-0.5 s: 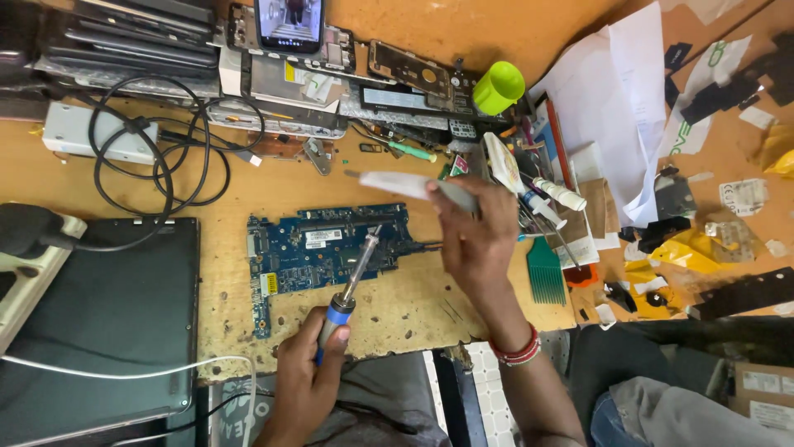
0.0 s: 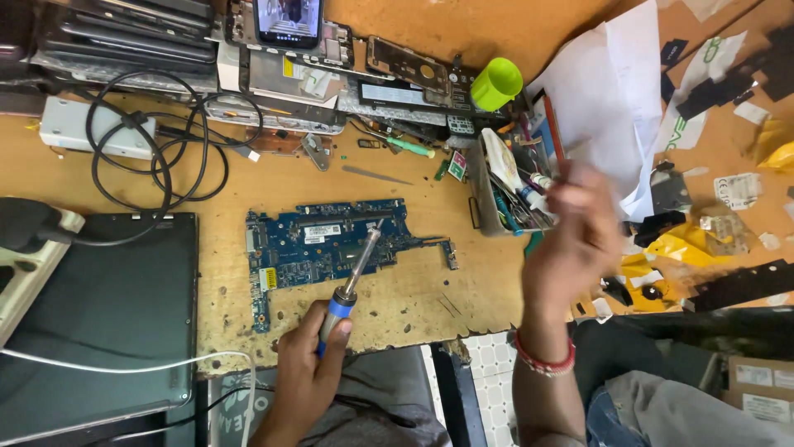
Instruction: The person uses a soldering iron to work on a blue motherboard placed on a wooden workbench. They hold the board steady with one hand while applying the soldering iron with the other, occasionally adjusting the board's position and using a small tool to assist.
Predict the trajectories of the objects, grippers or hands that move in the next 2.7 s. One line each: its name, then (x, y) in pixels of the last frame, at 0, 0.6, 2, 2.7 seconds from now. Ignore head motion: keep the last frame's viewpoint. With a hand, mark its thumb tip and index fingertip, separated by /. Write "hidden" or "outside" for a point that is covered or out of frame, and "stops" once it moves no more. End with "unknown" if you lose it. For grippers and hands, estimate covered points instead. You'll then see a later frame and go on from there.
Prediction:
flat pale file with grey handle: (603, 159) (411, 211) (367, 326) (399, 248)
right hand: (603, 232)/(607, 223) (433, 223)/(426, 210) (397, 292)/(394, 296) (422, 251)/(415, 243)

